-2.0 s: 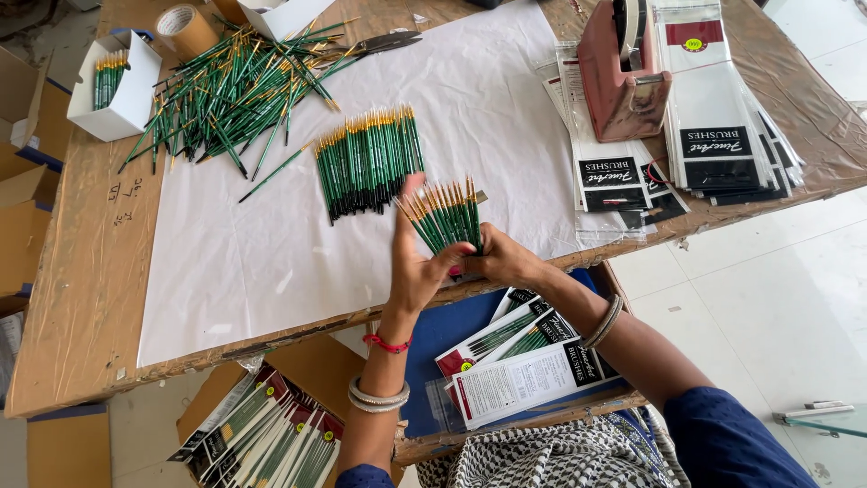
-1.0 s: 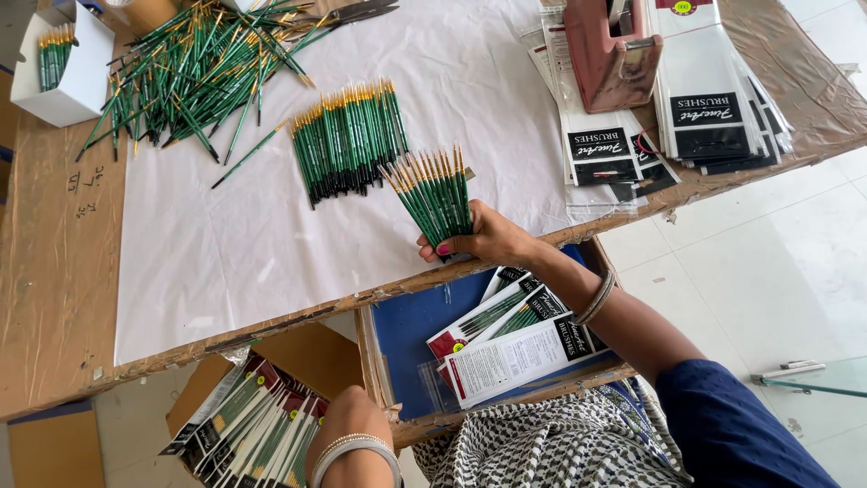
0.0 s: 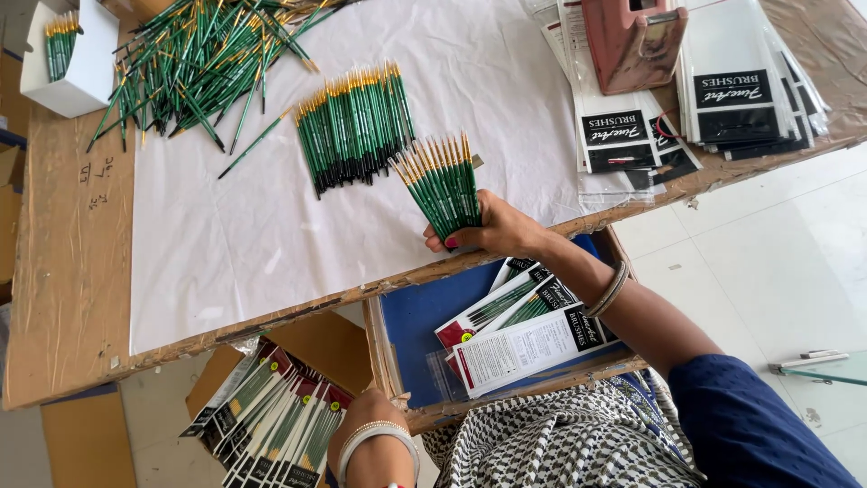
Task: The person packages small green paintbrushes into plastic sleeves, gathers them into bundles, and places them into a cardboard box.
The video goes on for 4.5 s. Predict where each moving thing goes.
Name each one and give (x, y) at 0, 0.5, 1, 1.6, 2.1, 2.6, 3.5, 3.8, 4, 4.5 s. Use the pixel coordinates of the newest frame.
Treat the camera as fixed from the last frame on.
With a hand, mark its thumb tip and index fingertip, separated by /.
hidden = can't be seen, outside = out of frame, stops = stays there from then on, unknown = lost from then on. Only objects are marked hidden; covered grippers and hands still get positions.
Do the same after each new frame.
bundle of green paintbrushes: (443, 191) (441, 195) (443, 197) (447, 200) (452, 195) (454, 192) (477, 174) (467, 184) (460, 191) (459, 193)
single green paintbrush: hidden hidden (403, 200) (161, 26) (184, 104) (204, 171) stops
left hand: (417, 424)/(400, 409) (417, 293)/(406, 285) (420, 213)/(418, 202) (256, 107)/(240, 76) (421, 196)/(418, 182) (399, 177)/(404, 168) (448, 186)/(427, 178) (424, 183)/(424, 183) (429, 177)/(430, 171) (444, 183)/(434, 180)
right hand: (448, 245)/(429, 235) (450, 244)/(430, 233) (446, 245)/(435, 238) (446, 249)/(429, 240) (448, 247)/(432, 234) (447, 243)/(433, 233) (459, 228)/(444, 206) (451, 235)/(435, 211) (447, 240)/(431, 227) (450, 239)/(433, 224)

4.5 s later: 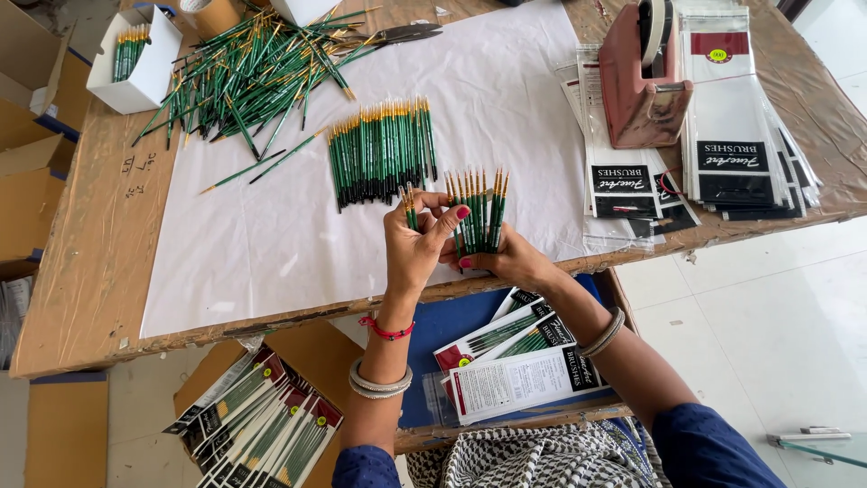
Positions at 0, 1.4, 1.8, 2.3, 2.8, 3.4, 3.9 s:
bundle of green paintbrushes: (475, 217) (447, 212) (369, 247) (230, 277) (220, 270) (195, 275) (212, 294)
bundle of green paintbrushes: hidden hidden hidden hidden (441, 150) (492, 120) (484, 219)
left hand: (462, 207)/(453, 204) (457, 196)/(469, 203) (398, 210)/(409, 224) (273, 273)/(239, 282) (264, 278)/(222, 261) (219, 265)/(207, 257) (463, 243)/(468, 218)
right hand: (461, 261)/(446, 246) (474, 261)/(459, 254) (470, 259)/(442, 234) (478, 206)/(470, 212) (430, 139)/(455, 130) (475, 146)/(459, 142) (486, 256)/(474, 256)

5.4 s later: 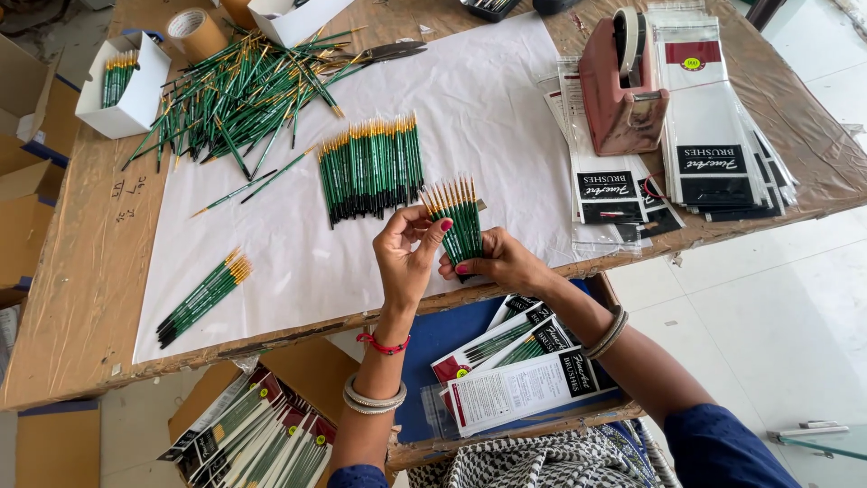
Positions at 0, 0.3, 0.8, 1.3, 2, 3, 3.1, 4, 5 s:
bundle of green paintbrushes: (457, 225) (467, 221) (455, 226) (425, 223) (449, 222) (271, 293) (254, 300) (249, 292) (271, 318)
bundle of green paintbrushes: hidden hidden hidden hidden hidden hidden hidden (468, 206) (456, 244)
left hand: (446, 224)/(439, 215) (411, 203)/(426, 196) (406, 198)/(422, 208) (427, 200)/(442, 211) (483, 213)/(479, 207) (305, 300)/(253, 299) (293, 309)/(239, 304) (271, 318)/(225, 299) (487, 274)/(491, 260)
right hand: (459, 270)/(446, 263) (460, 264)/(442, 256) (461, 267)/(443, 252) (464, 265)/(448, 253) (463, 268)/(455, 267) (412, 143)/(431, 143) unknown

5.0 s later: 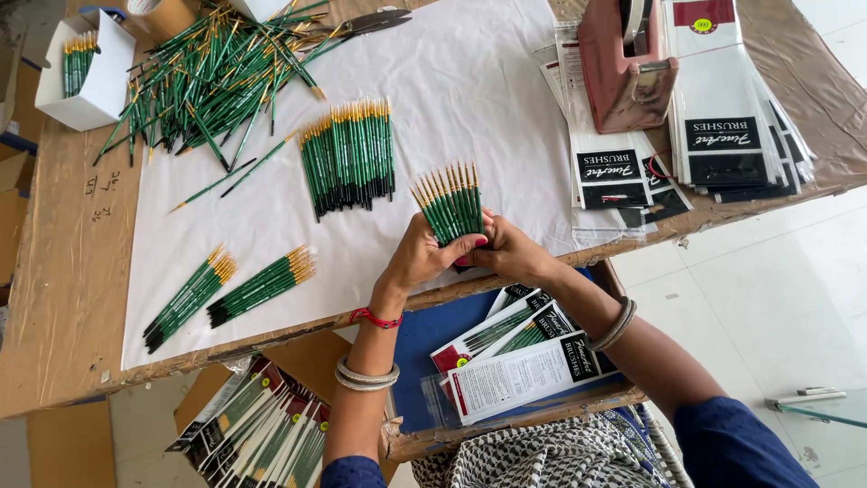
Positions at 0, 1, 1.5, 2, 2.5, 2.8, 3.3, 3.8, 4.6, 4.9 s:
bundle of green paintbrushes: (452, 210) (454, 213) (458, 211) (463, 211) (394, 188) (376, 172) (416, 189) (449, 200) (453, 201) (394, 225)
left hand: (482, 240)/(486, 225) (438, 210)/(429, 202) (448, 200)/(444, 202) (455, 201)/(451, 192) (427, 167)/(430, 166) (395, 151)/(386, 137) (440, 177)/(459, 180) (483, 194)/(484, 184) (463, 192)/(472, 185) (406, 215)/(419, 210)
right hand: (462, 255)/(455, 234) (456, 261)/(442, 251) (460, 260)/(443, 250) (460, 262)/(444, 249) (463, 260)/(449, 255) (466, 257)/(455, 257) (470, 251)/(448, 238) (474, 248)/(459, 239) (481, 251)/(467, 241) (470, 265)/(436, 239)

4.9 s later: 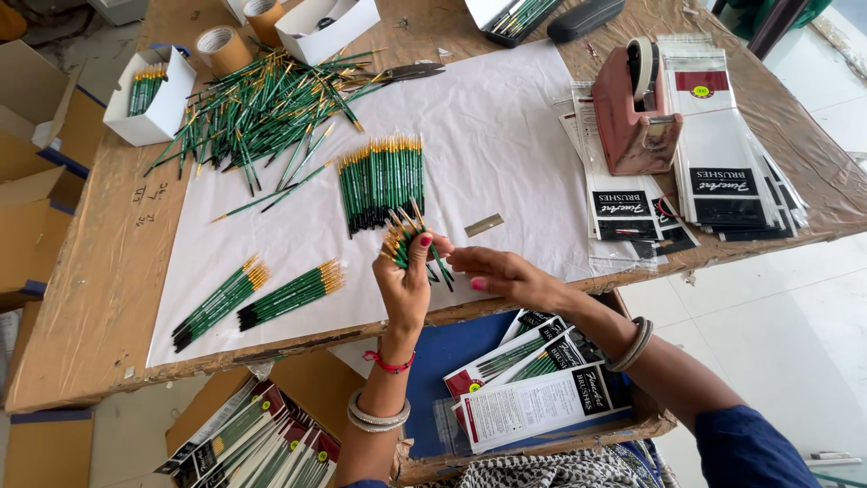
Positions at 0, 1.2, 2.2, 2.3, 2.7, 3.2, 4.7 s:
bundle of green paintbrushes: (413, 245) (360, 287) (380, 274) (360, 254) (465, 291) (470, 202) (516, 293)
printed plastic brush sleeve: (538, 405) (538, 405) (538, 405) (538, 405) (538, 405) (505, 370) (466, 343)
left hand: (426, 236)/(436, 233) (374, 257)/(382, 283) (395, 244)/(414, 263) (382, 238)/(393, 270) (503, 340)/(499, 289) (451, 382)/(439, 354) (473, 360)/(464, 337)
right hand: (478, 289)/(447, 263) (430, 160)/(447, 155) (440, 275)/(432, 248) (453, 287)/(437, 267) (472, 377)/(470, 348) (428, 202)/(445, 229) (470, 309)/(472, 311)

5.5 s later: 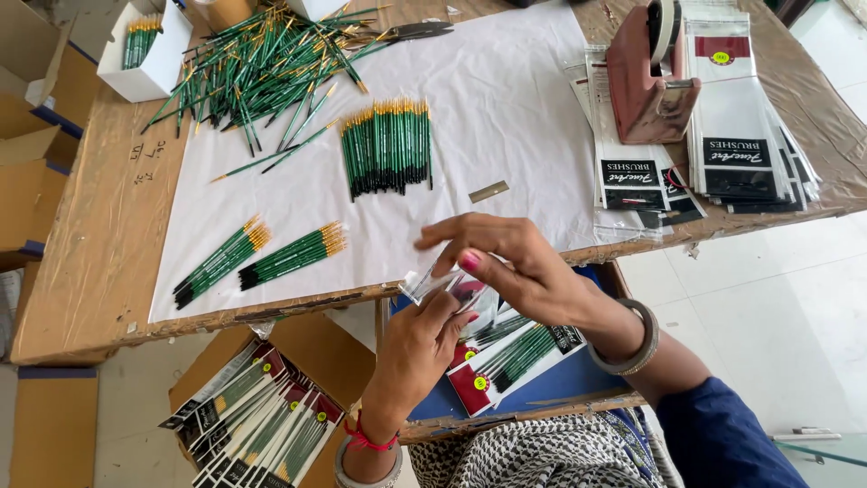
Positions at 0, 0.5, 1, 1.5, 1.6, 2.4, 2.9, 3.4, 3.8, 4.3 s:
printed plastic brush sleeve: (458, 298) (487, 314) (480, 320) (458, 302) (455, 307) (480, 312) (495, 330) (467, 294) (500, 367) (508, 354)
printed plastic brush sleeve: (431, 283) (441, 273) (437, 270) (447, 268) (446, 269) (449, 280) (447, 304) (424, 282) (392, 289) (414, 333)
left hand: (473, 313)/(456, 312) (432, 306)/(380, 241) (438, 287)/(447, 269) (462, 298)/(462, 286) (465, 302)/(464, 283) (453, 305)/(456, 280) (449, 339)/(458, 330) (448, 313)/(439, 306) (407, 300)/(380, 262) (439, 355)/(429, 339)
right hand: (461, 256)/(442, 270) (494, 339)/(492, 333) (487, 336)/(485, 327) (478, 302)/(465, 280) (472, 303)/(458, 278) (517, 287)/(510, 280) (535, 297)/(530, 303) (519, 280)/(522, 270) (513, 394)/(477, 345) (423, 305)/(434, 309)

